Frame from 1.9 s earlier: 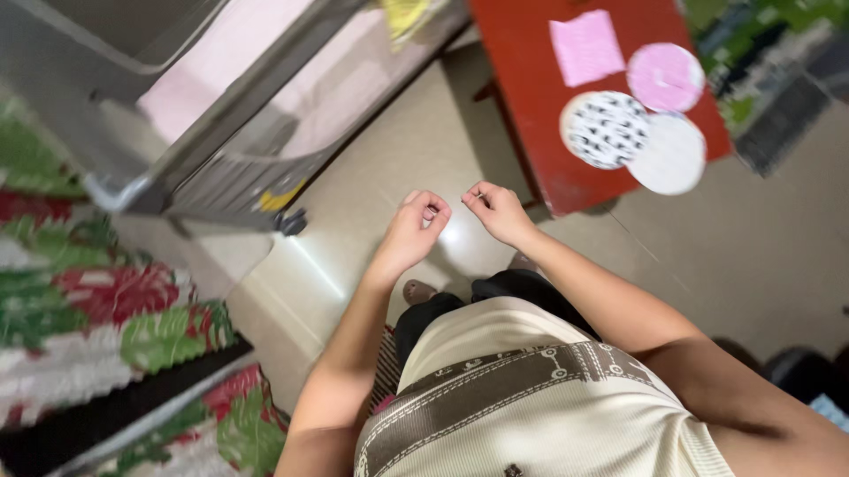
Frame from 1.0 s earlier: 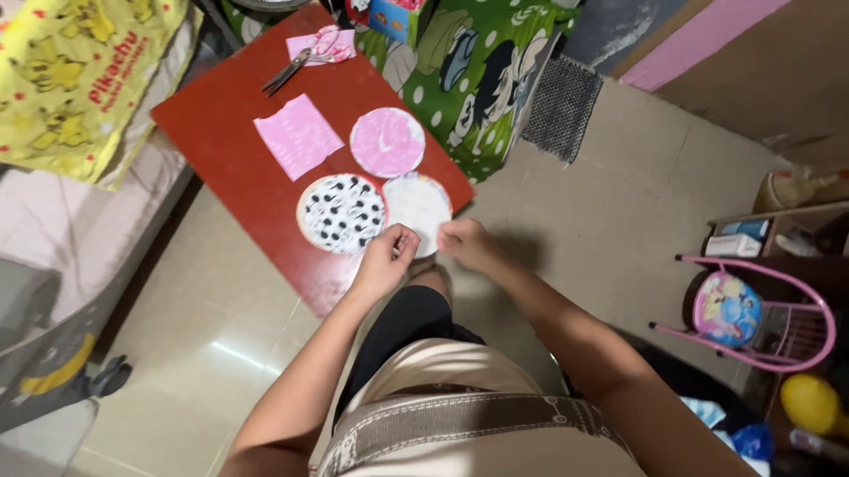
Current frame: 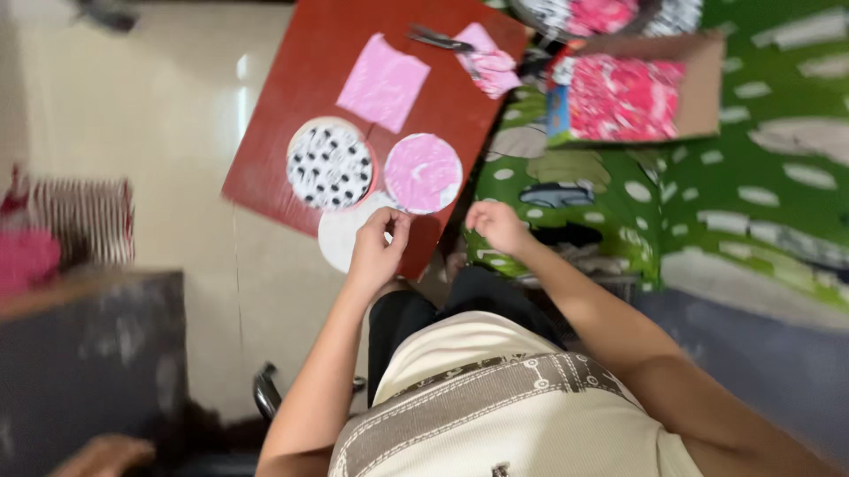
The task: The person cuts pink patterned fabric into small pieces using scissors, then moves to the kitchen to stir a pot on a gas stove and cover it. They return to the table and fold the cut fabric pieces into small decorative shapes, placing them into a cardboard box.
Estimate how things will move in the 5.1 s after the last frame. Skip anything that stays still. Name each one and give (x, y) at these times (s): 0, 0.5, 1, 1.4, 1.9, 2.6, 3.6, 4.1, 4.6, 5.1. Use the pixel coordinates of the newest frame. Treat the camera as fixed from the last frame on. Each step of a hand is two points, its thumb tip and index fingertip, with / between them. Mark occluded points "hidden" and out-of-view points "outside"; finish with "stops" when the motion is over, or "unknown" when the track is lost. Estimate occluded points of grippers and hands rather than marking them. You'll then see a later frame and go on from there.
left hand: (404, 222)/(404, 223) (404, 246)/(405, 246) (412, 184)/(411, 182) (417, 184)/(413, 185) (467, 194)/(452, 190) (468, 199)/(451, 190) (435, 180)/(416, 179) (434, 182)/(432, 176) (443, 190)/(432, 175) (439, 192)/(430, 178)
right hand: (485, 224)/(473, 225) (462, 198)/(454, 204) (436, 145)/(436, 149) (422, 144)/(420, 142) (462, 147)/(455, 144) (432, 165)/(429, 156) (437, 174)/(433, 170) (449, 170)/(445, 173) (451, 180)/(447, 177) (449, 181)/(445, 179)

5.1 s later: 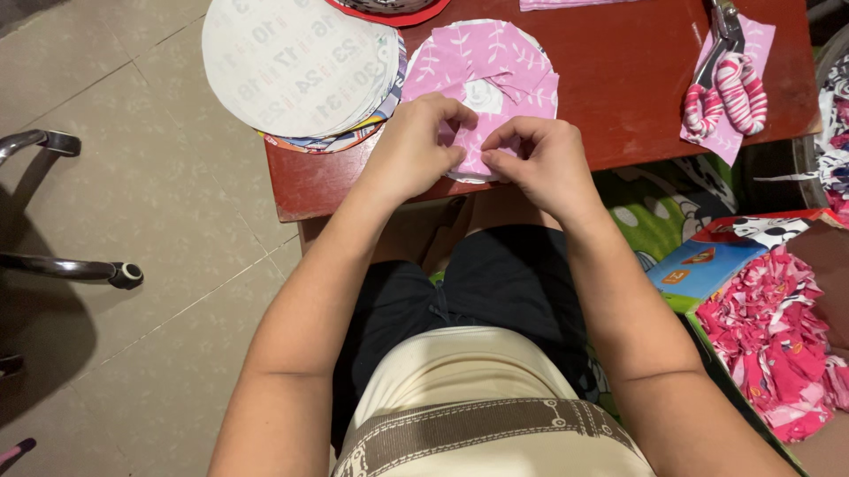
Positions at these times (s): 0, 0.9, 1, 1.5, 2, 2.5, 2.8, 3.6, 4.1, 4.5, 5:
black-and-white Mickey-print fabric scrap: (769, 231) (769, 231) (769, 231) (769, 231) (769, 231) (769, 231) (769, 231) (769, 231) (769, 231) (743, 221) (815, 241)
left hand: (457, 153)/(471, 121) (455, 158)/(463, 128) (455, 158)/(462, 128) (457, 157)/(463, 125) (480, 212)/(479, 167) (495, 206)/(473, 141) (478, 205)/(474, 144) (598, 250)/(630, 202) (682, 285)/(682, 274) (721, 229)/(712, 198) (780, 230)/(813, 198)
right hand: (488, 156)/(487, 149) (502, 139)/(500, 135) (502, 144)/(500, 135) (506, 144)/(508, 121) (502, 167)/(512, 137) (537, 154)/(541, 130) (460, 191)/(486, 128) (653, 245)/(649, 238) (775, 312)/(778, 306) (761, 287)/(762, 281) (786, 245)/outside

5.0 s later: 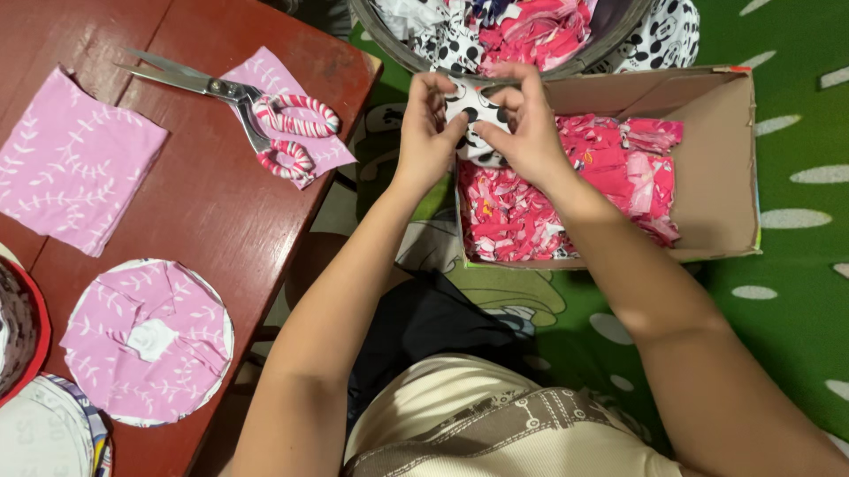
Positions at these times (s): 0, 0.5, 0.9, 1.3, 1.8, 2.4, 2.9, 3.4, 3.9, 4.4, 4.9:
black-and-white Mickey-print fabric scrap: (476, 119) (471, 101) (464, 100) (471, 104) stops
bunch of hot-pink fabric strips: hidden hidden hidden hidden hidden hidden hidden (512, 173) (520, 183) (508, 187) (502, 187)
left hand: (467, 117)/(450, 83) (452, 114)/(448, 88) (450, 120)/(447, 95) (443, 160)/(437, 140) (437, 182)/(434, 168) (442, 189)/(441, 174) (448, 197)/(446, 181) (440, 205)/(440, 190) (453, 203)/(450, 187) (455, 206)/(454, 193) (465, 209)/(464, 192)
right hand: (478, 128)/(494, 73) (491, 92)/(489, 80) (495, 120)/(479, 108) (493, 189)/(490, 148) (525, 178)/(516, 154) (526, 161)/(522, 147) (500, 236)/(485, 173) (532, 175)/(532, 154) (521, 171)/(530, 162) (522, 166)/(518, 166) (521, 175)/(514, 165)

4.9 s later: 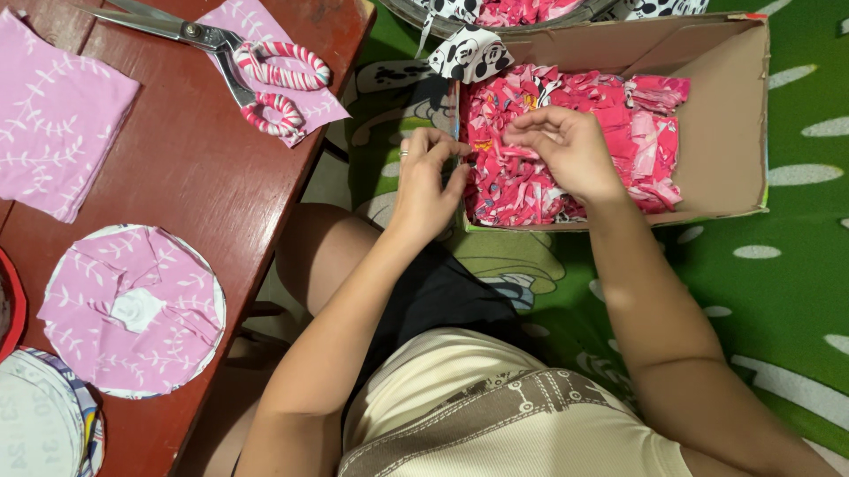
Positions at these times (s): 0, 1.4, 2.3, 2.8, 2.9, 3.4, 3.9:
bunch of hot-pink fabric strips: (501, 148) (461, 150) (158, 296) (154, 305) stops
left hand: (464, 171)/(463, 152) (399, 179)/(406, 154) (136, 306)/(142, 304) (132, 312)/(114, 305) (131, 318)/(109, 314) (162, 322)/(149, 316) (160, 317)/(154, 312)
right hand: (522, 135)/(515, 124) (474, 151)/(468, 135) (160, 285)/(149, 278) (142, 288)/(120, 282) (133, 283)/(110, 280) (185, 295)/(175, 289) (170, 293)/(162, 290)

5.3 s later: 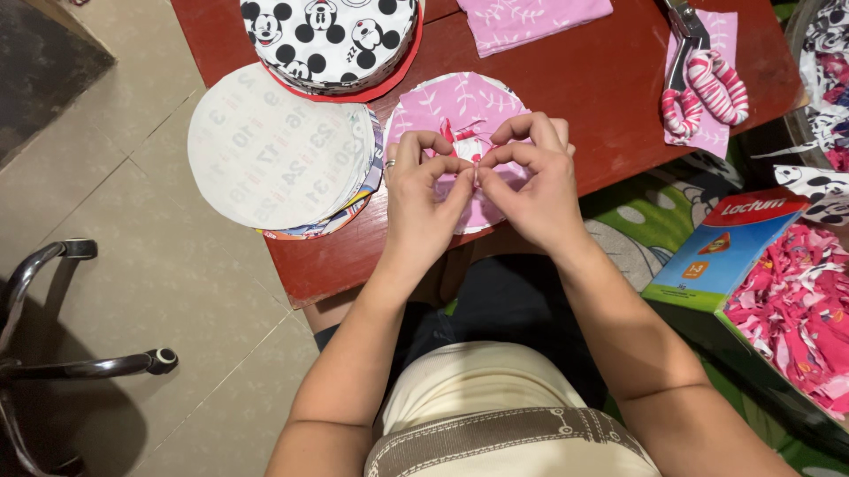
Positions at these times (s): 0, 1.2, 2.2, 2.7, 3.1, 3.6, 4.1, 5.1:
left hand: (473, 177)/(467, 172) (432, 170)/(428, 164) (459, 177)/(455, 174) (441, 164)/(435, 164) (459, 157)/(460, 142) (471, 193)/(459, 186) (471, 189)/(463, 185) (463, 173)/(454, 170)
right hand: (479, 177)/(483, 170) (485, 153)/(486, 148) (470, 174)/(471, 168) (485, 143)/(486, 138) (514, 146)/(511, 136) (490, 174)/(486, 165) (490, 186)/(488, 179) (509, 163)/(510, 158)

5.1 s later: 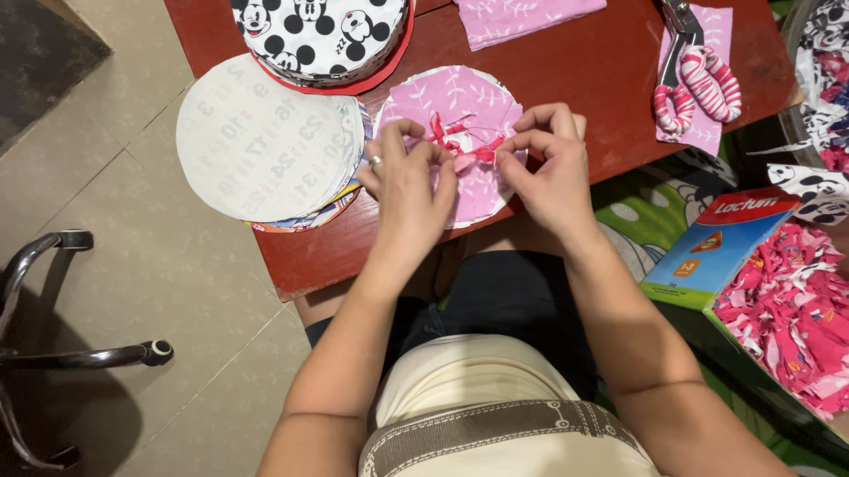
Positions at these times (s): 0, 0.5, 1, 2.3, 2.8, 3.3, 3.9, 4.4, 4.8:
left hand: (453, 169)/(445, 166) (432, 131)/(425, 132) (433, 156)/(423, 156) (450, 185)/(431, 168) (444, 112)/(432, 112) (438, 133)/(423, 123) (431, 168)/(430, 145) (440, 175)/(453, 157) (438, 177)/(459, 146)
right hand: (499, 158)/(501, 154) (518, 114)/(519, 113) (481, 152)/(485, 147) (474, 158)/(468, 147) (460, 133)/(469, 129) (478, 145)/(485, 138) (466, 137)/(471, 132) (502, 158)/(482, 158) (495, 154)/(467, 141)

